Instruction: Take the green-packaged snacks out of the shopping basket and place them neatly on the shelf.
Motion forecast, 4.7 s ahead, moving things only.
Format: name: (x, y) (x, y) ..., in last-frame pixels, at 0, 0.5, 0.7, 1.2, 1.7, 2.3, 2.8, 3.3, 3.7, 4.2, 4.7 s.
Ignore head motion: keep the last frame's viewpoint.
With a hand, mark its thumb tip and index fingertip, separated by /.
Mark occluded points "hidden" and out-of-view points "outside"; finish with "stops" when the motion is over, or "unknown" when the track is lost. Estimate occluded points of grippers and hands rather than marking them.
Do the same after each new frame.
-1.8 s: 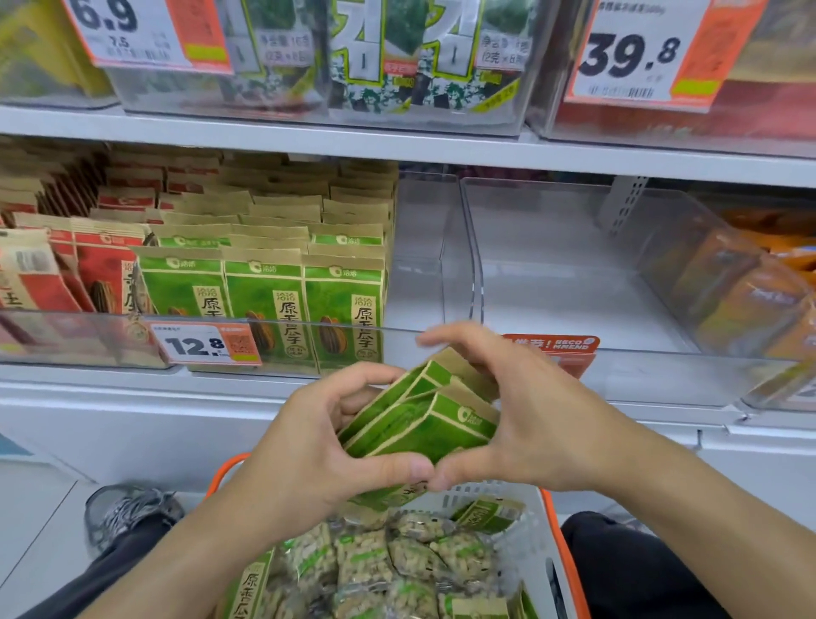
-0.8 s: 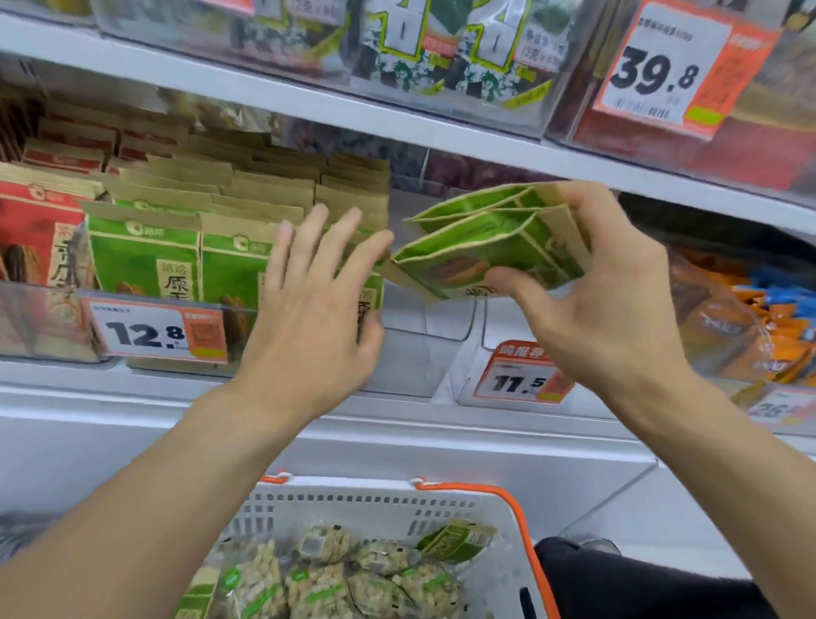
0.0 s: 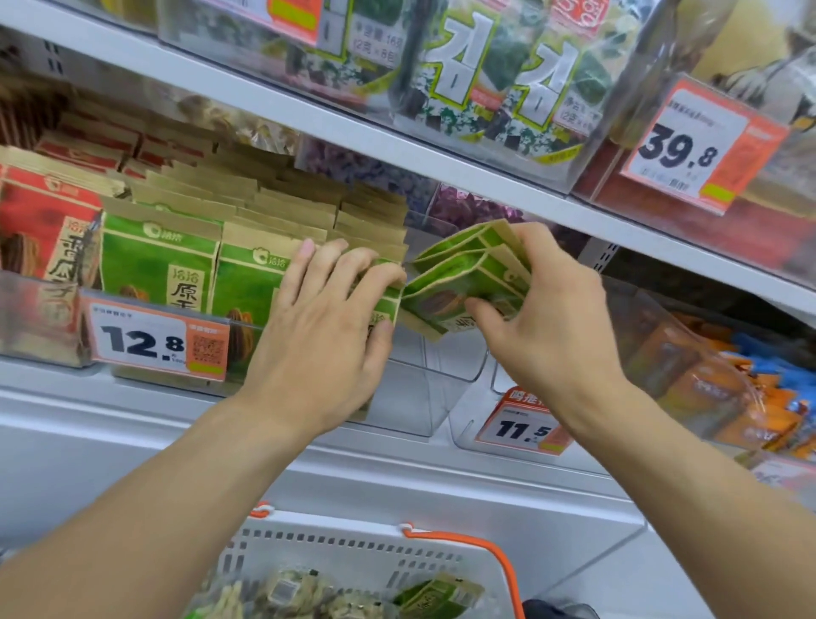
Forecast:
stack of green sunflower seed packets: (467, 277) (430, 277) (429, 264) (429, 259) (420, 256) stops
green sunflower seed packet: hidden hidden hidden hidden hidden outside outside outside (335, 545) (381, 406) (404, 374)
green sunflower seed packet: hidden hidden hidden hidden hidden outside outside outside (430, 514) (408, 445) (409, 439)
left hand: (385, 321)/(397, 281) (376, 328)/(395, 282) (378, 328)/(397, 282) (378, 335)/(402, 279) (390, 389)/(409, 363) outside outside outside (368, 489)/(370, 462) (368, 384)/(419, 381) (382, 364)/(424, 402)
right hand: (468, 303)/(487, 242) (419, 282)/(433, 222) (418, 271)/(428, 227) (435, 243)/(447, 219) (495, 402)/(506, 385) outside outside outside/(425, 616) (467, 509)/(453, 459) (441, 442)/(426, 408) (452, 436)/(435, 402)

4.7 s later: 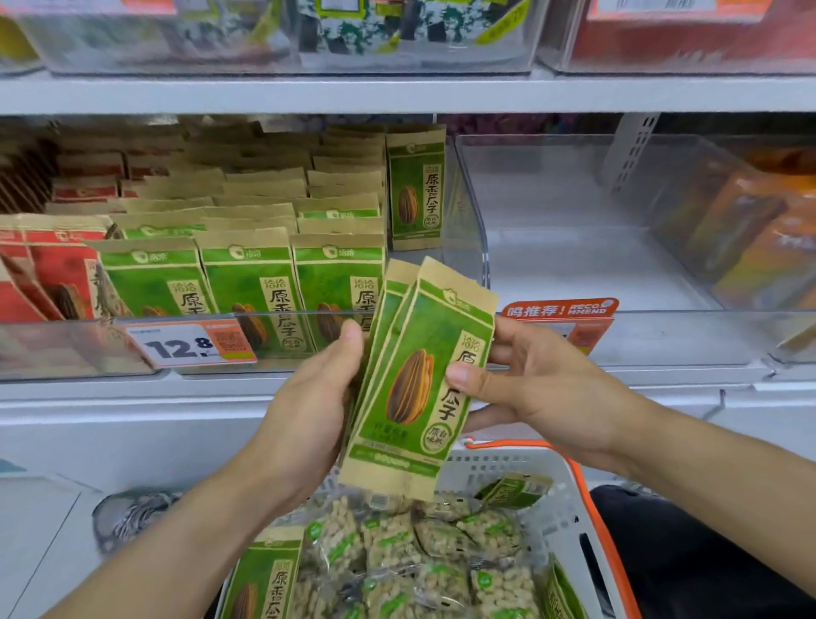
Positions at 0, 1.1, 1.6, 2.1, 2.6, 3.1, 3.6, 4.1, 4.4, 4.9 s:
green sunflower seed packet: (383, 332) (423, 348) (441, 343) (441, 180) (411, 174) (426, 178) (412, 182) (423, 221) (419, 201) (415, 195)
green sunflower seed packet: (421, 380) (463, 417) (470, 403) (462, 213) (436, 212) (441, 204) (428, 202) (429, 239) (424, 211) (418, 222)
left hand: (365, 325)/(422, 347) (430, 419)/(444, 365) (434, 415)/(440, 312) (353, 281)/(348, 228) (341, 279)/(344, 225) (345, 278)/(348, 224) (341, 294)/(345, 224) (341, 295)/(346, 225) (335, 296)/(346, 225) (328, 298)/(337, 223)
right hand: (450, 376)/(434, 344) (456, 379)/(480, 346) (487, 422)/(473, 335) (475, 237)/(460, 167) (423, 229)/(435, 164) (447, 216)/(436, 160) (422, 220)/(417, 172) (405, 239)/(420, 182) (409, 204)/(407, 141) (434, 196)/(468, 161)

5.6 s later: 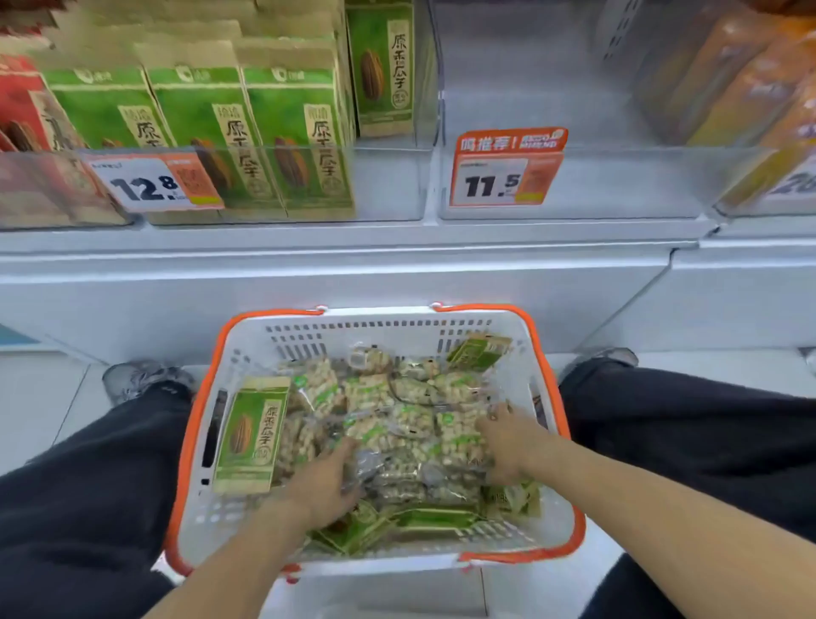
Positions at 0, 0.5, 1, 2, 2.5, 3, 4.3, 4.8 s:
green sunflower seed packet: (353, 527) (346, 537) (387, 536) (364, 401) (370, 371) (376, 309) (388, 84) (389, 75)
green sunflower seed packet: hidden (500, 489) (499, 454) (394, 372) (413, 345) (404, 306) (391, 64) (390, 54)
left hand: (364, 492)/(359, 448) (368, 527)/(355, 447) (389, 523)/(347, 450) (355, 375)/(375, 373) (344, 340)/(372, 341) (415, 328)/(377, 272) (314, 145)/(302, 48) (313, 140)/(302, 45)
right hand: (488, 470)/(481, 418) (505, 460)/(504, 445) (487, 455)/(498, 406) (399, 422)/(396, 360) (415, 394)/(425, 327) (371, 411)/(396, 299) (410, 62)/(409, 13) (400, 46)/outside

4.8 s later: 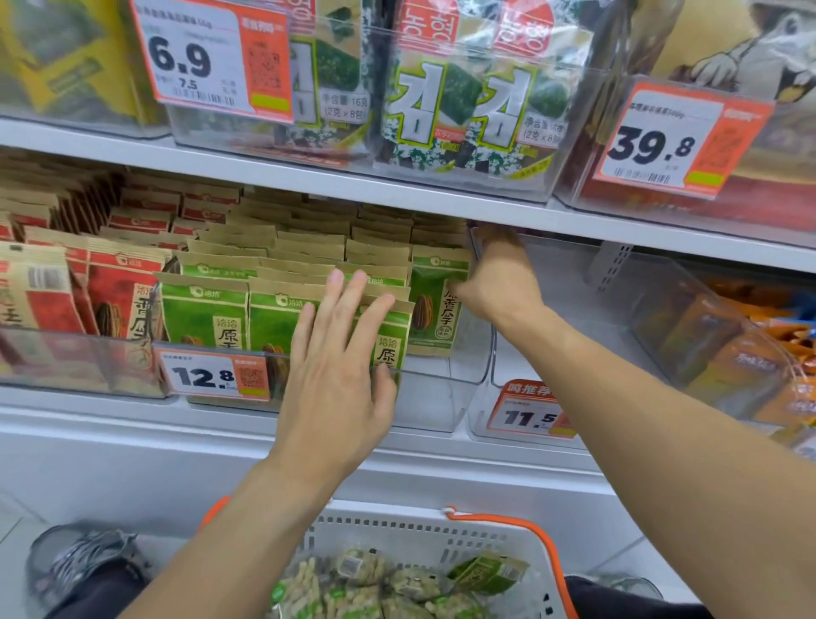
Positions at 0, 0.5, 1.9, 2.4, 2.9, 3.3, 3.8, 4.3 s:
green sunflower seed packet: outside outside outside outside outside (504, 536) (492, 265) (441, 304)
green sunflower seed packet: (486, 573) (486, 573) outside outside (380, 565) (464, 464) (493, 306) (436, 326)
left hand: (377, 365)/(387, 297) (357, 522)/(362, 509) outside outside (391, 551)/(361, 486) (464, 499)/(483, 368) (390, 361)/(382, 284) (375, 366)/(386, 299)
right hand: (452, 284)/(471, 239) (467, 496)/(460, 490) outside outside outside (467, 534)/(463, 399) (491, 321)/(507, 270) (454, 328)/(451, 285)

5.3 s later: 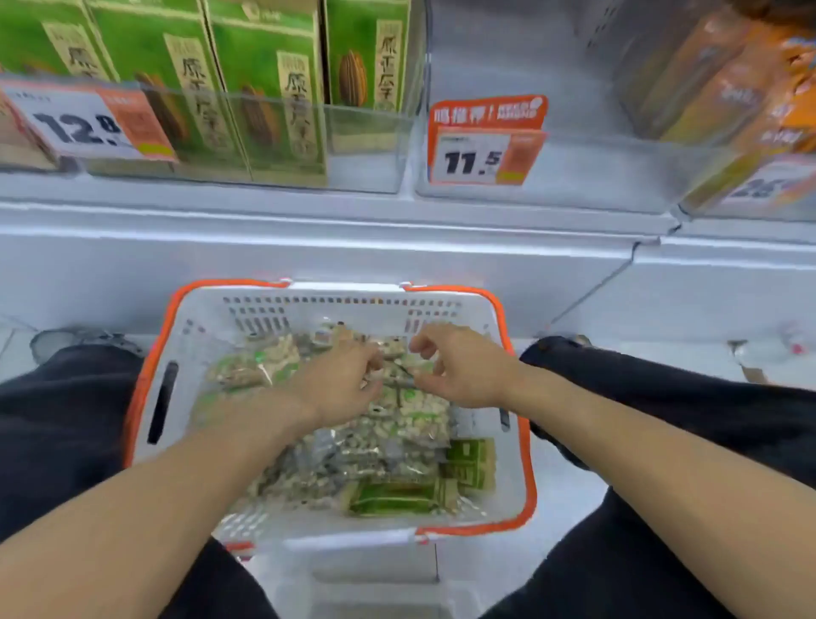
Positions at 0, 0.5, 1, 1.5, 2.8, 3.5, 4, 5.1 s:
green sunflower seed packet: (398, 496) (412, 498) (414, 483) (390, 419) (373, 418) (386, 398) (414, 195) (363, 46)
green sunflower seed packet: (468, 463) (472, 466) (475, 469) (446, 388) (406, 378) (429, 382) (418, 216) (369, 91)
left hand: (381, 376)/(379, 365) (389, 502)/(375, 487) (396, 461)/(376, 481) (360, 408)/(348, 388) (358, 355)/(375, 362) (401, 290)/(414, 301) (411, 128)/(413, 84) (285, 77)/outside
right hand: (413, 374)/(413, 347) (474, 473)/(453, 435) (481, 440)/(455, 420) (464, 360)/(445, 346) (463, 362)/(435, 354) (429, 319)/(437, 295) (427, 151)/(423, 51) (381, 39)/outside

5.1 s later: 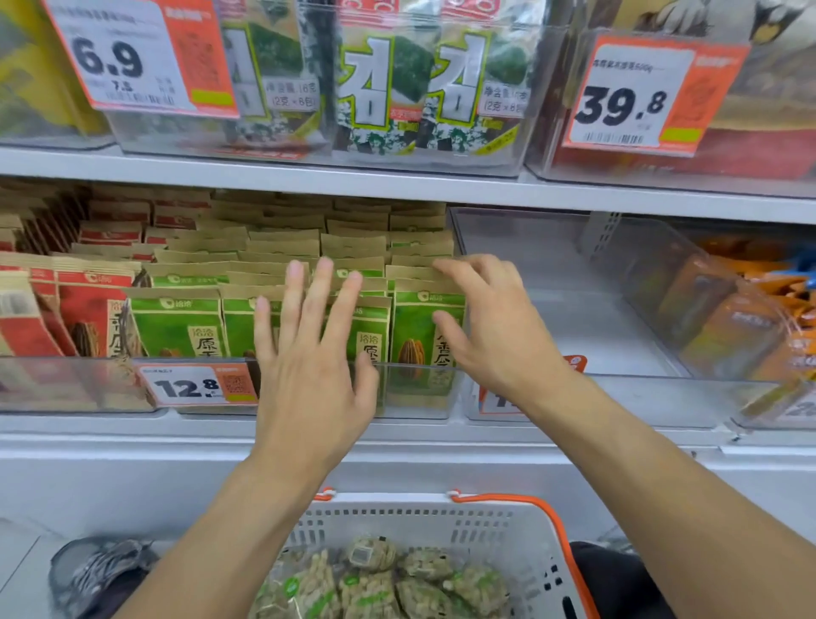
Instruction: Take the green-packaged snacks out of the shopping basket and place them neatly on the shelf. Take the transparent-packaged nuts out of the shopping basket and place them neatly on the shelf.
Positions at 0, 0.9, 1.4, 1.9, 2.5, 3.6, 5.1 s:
green sunflower seed packet: (425, 342) (416, 328) stops
clear bag of nuts: (369, 596) (369, 596) (376, 605) (422, 609) (453, 430) (518, 458) (486, 271)
clear bag of nuts: hidden outside outside outside (562, 461) (544, 461) (490, 275)
left hand: (362, 351)/(352, 274) outside/(362, 599) outside outside (467, 437)/(451, 402) (563, 463)/(525, 415) (481, 380)/(466, 368)
right hand: (437, 312)/(437, 261) outside/(497, 615) outside outside (579, 478)/(563, 408) (556, 518)/(516, 435) (489, 282)/(507, 262)

